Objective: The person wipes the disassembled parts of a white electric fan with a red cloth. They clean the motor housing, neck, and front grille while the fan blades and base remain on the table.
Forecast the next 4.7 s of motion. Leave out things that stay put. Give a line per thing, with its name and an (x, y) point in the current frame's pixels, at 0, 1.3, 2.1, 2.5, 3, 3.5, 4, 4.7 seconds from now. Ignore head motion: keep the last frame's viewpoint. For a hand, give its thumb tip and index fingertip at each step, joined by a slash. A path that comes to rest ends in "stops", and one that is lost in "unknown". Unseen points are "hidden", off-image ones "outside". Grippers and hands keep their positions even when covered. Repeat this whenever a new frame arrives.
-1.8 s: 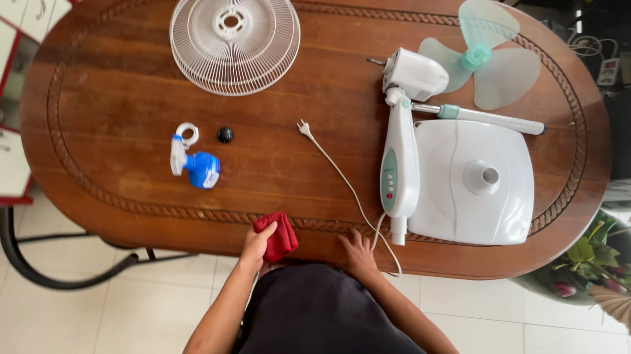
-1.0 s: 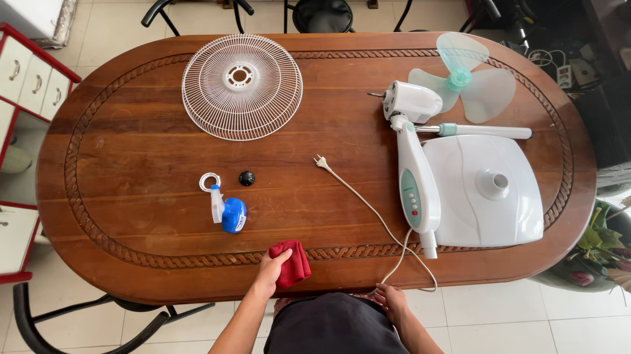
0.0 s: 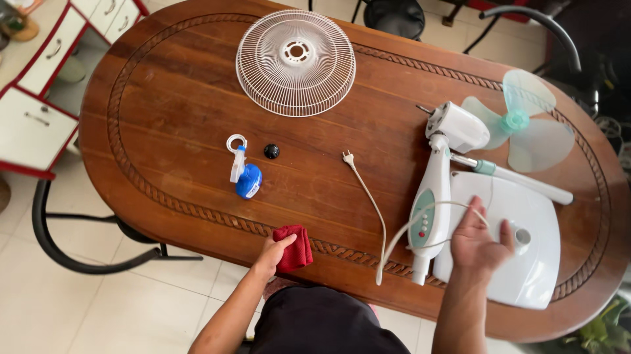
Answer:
red cloth: (294, 248) (365, 292) (321, 277) (337, 262) (293, 240) (201, 191) (213, 195) (213, 195)
white power cord with plug: (386, 241) (377, 224) stops
left hand: (294, 235)/(294, 231) (366, 296)/(347, 280) (338, 286)/(318, 265) (342, 279)/(329, 249) (287, 230)/(285, 220) (210, 192)/(190, 175) (230, 200)/(221, 181) (235, 213)/(226, 195)
right hand: (506, 221)/(482, 205) (373, 297)/(360, 285) (352, 307)/(330, 271) (343, 281)/(333, 237) (300, 229)/(300, 208) (300, 196)/(307, 182) (394, 214)/(425, 201) (393, 218)/(436, 204)

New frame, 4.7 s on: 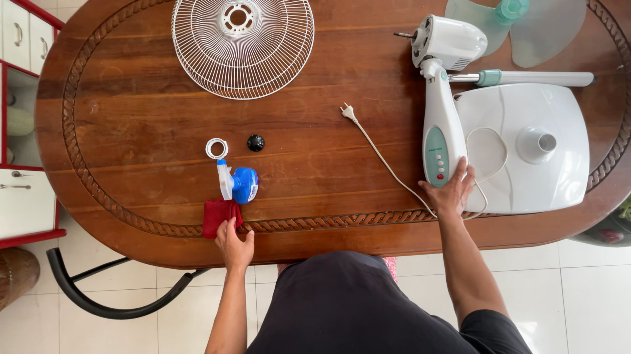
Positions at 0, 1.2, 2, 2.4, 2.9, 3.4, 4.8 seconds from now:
white fan motor housing and neck: (441, 110) (388, 131) (361, 185) (357, 189) (351, 191) (356, 206) (368, 208)
left hand: (252, 233)/(235, 217) (251, 234)/(238, 221) (306, 234)/(290, 223) (319, 184)/(296, 166) (317, 202)/(300, 188) (317, 221)/(303, 215) (328, 220)/(314, 216)
right hand: (421, 186)/(465, 157) (381, 220)/(415, 184) (432, 259)/(438, 217) (443, 264)/(450, 219) (453, 262)/(454, 214) (469, 260)/(465, 208) (478, 250)/(480, 207)

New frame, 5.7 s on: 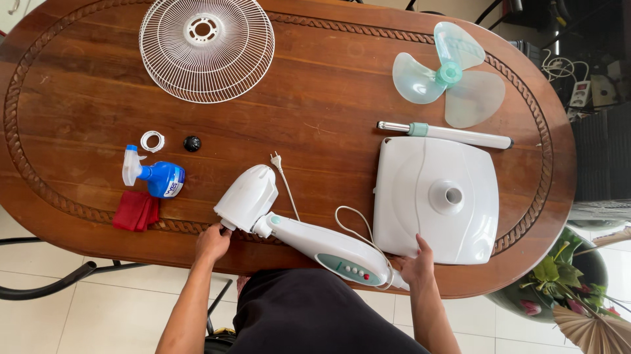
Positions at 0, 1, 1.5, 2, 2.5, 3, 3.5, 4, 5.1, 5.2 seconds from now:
red cloth: (136, 210) (136, 210) (136, 210) (136, 210) (136, 210) (136, 210) (148, 211) (144, 215) (150, 212) (151, 211)
white fan motor housing and neck: (296, 234) (297, 238) (298, 229) (306, 229) (310, 225) (302, 228) (303, 222) stops
white wire fan grille: (207, 43) (207, 43) (207, 43) (207, 43) (207, 43) (207, 43) (207, 43) (210, 46) (203, 56) (201, 55)
white square fan base: (437, 200) (442, 182) stops
left hand: (230, 230)/(224, 227) (226, 231)/(225, 231) (230, 236)/(228, 232) (243, 242)/(235, 237) (233, 245)/(232, 238) (144, 214)/(140, 205) (152, 221)/(140, 190) (149, 222)/(138, 194) (154, 218)/(144, 192) (154, 218)/(144, 192)
right hand: (418, 237)/(410, 244) (373, 286)/(381, 251) (376, 267)/(381, 236) (376, 268)/(391, 240) (350, 256)/(371, 233) (241, 214)/(252, 194) (211, 150)/(222, 133) (220, 84)/(233, 91) (210, 105)/(222, 92) (204, 99)/(215, 86)

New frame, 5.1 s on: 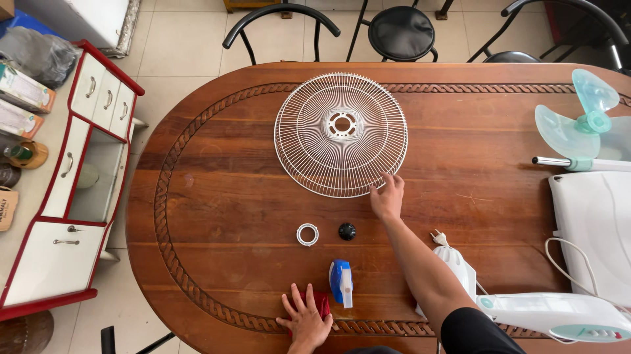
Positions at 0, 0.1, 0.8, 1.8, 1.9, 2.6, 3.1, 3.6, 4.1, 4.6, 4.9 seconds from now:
red cloth: (317, 307) (317, 306) (318, 306) (320, 304) (320, 304) (321, 299) (318, 306) (323, 314) outside outside outside
white wire fan grille: (341, 135) (341, 134) (343, 134) (341, 132) (343, 132) (447, 174) (487, 259) (509, 287) (525, 296) (502, 302) (493, 299)
left hand: (330, 316)/(308, 286) (331, 316)/(308, 286) (333, 318)/(310, 288) (333, 315)/(310, 285) (332, 314)/(310, 283) (331, 308)/(309, 278) (331, 310)/(301, 285) (323, 317)/(299, 295) outside/(371, 352) outside/(469, 341) outside/(518, 336)
right hand: (371, 187)/(382, 172) (368, 183)/(376, 167) (388, 183)/(389, 181) (384, 179)/(386, 179) (386, 177)/(387, 176) (534, 197)/(530, 194) (561, 304)/(549, 284) (561, 349)/(557, 314) outside/(595, 330) outside/(562, 334) outside/(548, 339)

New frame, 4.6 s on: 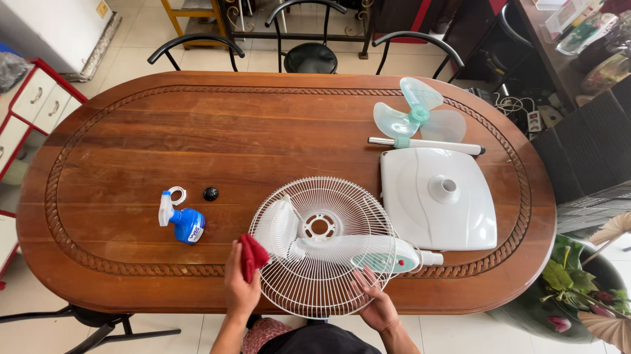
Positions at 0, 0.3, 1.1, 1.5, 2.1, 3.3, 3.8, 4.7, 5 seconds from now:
red cloth: (252, 256) (298, 263) (301, 266) (278, 283) (279, 281) (259, 294) (261, 289) stops
left hand: (257, 265)/(239, 245) (297, 274)/(290, 248) (300, 283)/(297, 249) (275, 296)/(272, 270) (275, 291)/(272, 266) (261, 290)/(254, 281) (264, 287)/(258, 269) (257, 280)/(261, 268) (254, 284)/(260, 275)
right hand: (366, 289)/(365, 268) (362, 291)/(356, 275) (355, 277)/(363, 272) (353, 277)/(358, 279) (356, 286)/(367, 285) (357, 261)/(362, 260) (371, 231)/(371, 238) (383, 199)/(375, 215) (381, 205)/(376, 218)

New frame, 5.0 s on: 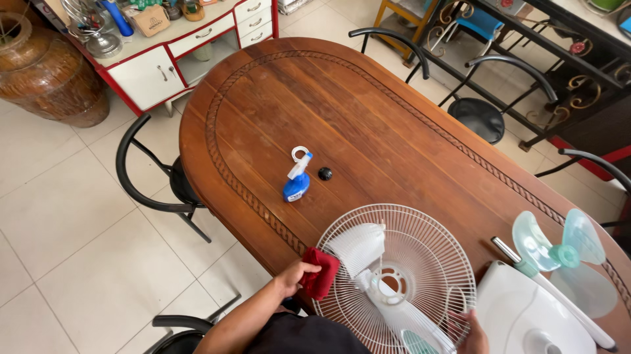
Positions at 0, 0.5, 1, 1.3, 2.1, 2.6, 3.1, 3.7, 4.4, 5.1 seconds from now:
red cloth: (319, 272) (315, 295) (328, 337) (355, 333) (392, 299) (410, 298) (398, 307) (378, 334) (397, 353) outside
white wire fan grille: (394, 283) (400, 287) (422, 323) (436, 345) (444, 338) (446, 334) (439, 343) (428, 349) outside outside
left hand: (320, 268)/(326, 265) (313, 291)/(316, 276) (329, 334)/(329, 316) (359, 334)/(353, 314) (401, 304)/(387, 280) (413, 303)/(402, 284) (405, 309)/(390, 287) (386, 337)/(372, 309) outside/(399, 335) outside
right hand: (475, 301)/(458, 306) (485, 322)/(478, 311) outside/(500, 347) outside outside/(489, 319) outside/(483, 306) outside/(468, 309) outside/(451, 317) outside/(452, 323) outside/(436, 344)

